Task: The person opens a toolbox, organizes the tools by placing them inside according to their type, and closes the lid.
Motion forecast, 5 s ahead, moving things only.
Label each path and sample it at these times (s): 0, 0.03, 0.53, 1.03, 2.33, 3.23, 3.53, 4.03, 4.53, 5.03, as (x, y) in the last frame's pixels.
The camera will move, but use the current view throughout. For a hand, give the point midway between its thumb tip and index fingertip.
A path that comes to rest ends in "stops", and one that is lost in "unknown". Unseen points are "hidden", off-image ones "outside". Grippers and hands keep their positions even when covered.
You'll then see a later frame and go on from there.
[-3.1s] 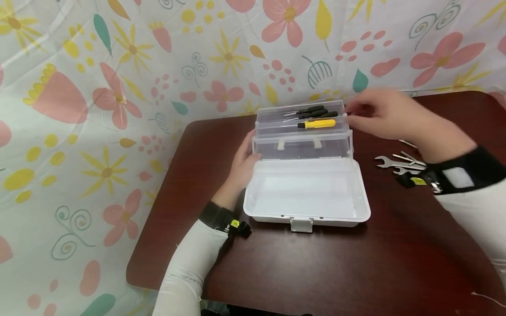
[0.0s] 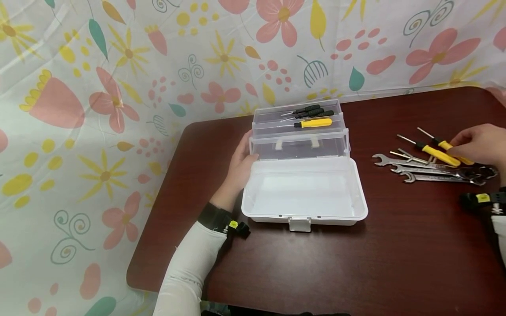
yellow-handled screwdriver: hidden hidden hidden hidden (440, 117) (426, 113) (421, 115) (406, 123) (386, 135) (366, 142)

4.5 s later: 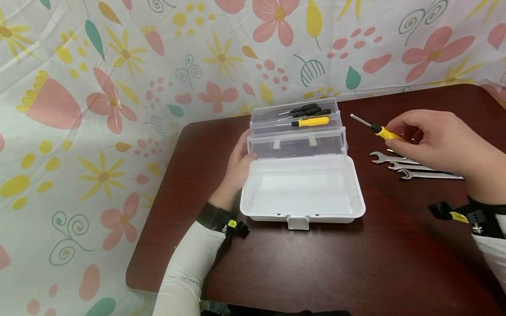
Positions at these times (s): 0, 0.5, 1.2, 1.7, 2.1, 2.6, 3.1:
yellow-handled screwdriver: (383, 133) (363, 140) (322, 127) (305, 122) (302, 123) (302, 126) (303, 128)
right hand: (396, 141) (378, 148) (338, 132) (318, 123) (316, 122) (319, 125) (321, 126)

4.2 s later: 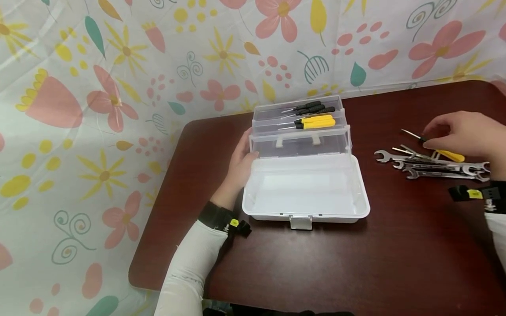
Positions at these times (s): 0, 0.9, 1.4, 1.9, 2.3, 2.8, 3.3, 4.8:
yellow-handled screwdriver: (432, 146) (430, 144) (430, 145) (431, 144) (431, 144) (431, 140) (421, 131) (410, 130)
right hand: (435, 138) (446, 145) (446, 145) unknown

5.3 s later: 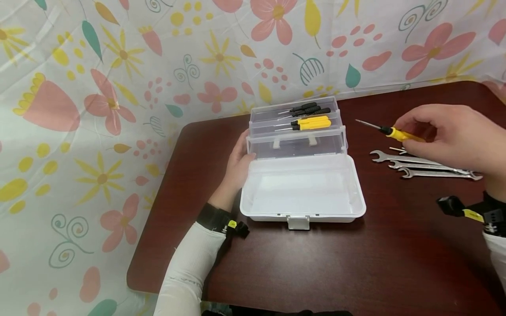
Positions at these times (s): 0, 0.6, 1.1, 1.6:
yellow-handled screwdriver: (395, 133) (362, 137) (328, 122) (310, 120)
right hand: (410, 138) (376, 141) (341, 126) (325, 120)

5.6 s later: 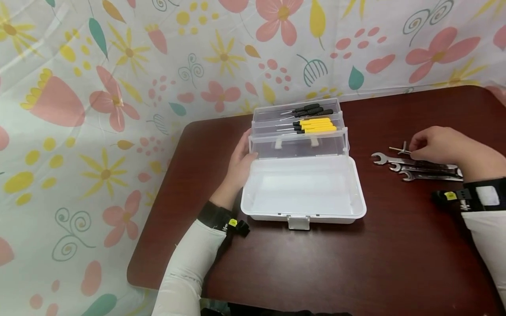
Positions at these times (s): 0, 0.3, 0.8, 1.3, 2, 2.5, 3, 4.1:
large metal hex key: (407, 152) (407, 151) (409, 144) (408, 141) (396, 134) (372, 145) (318, 151) (294, 164)
right hand: (420, 154) (420, 153) (419, 147) (419, 144) (409, 142) (386, 154) (336, 155) (306, 164)

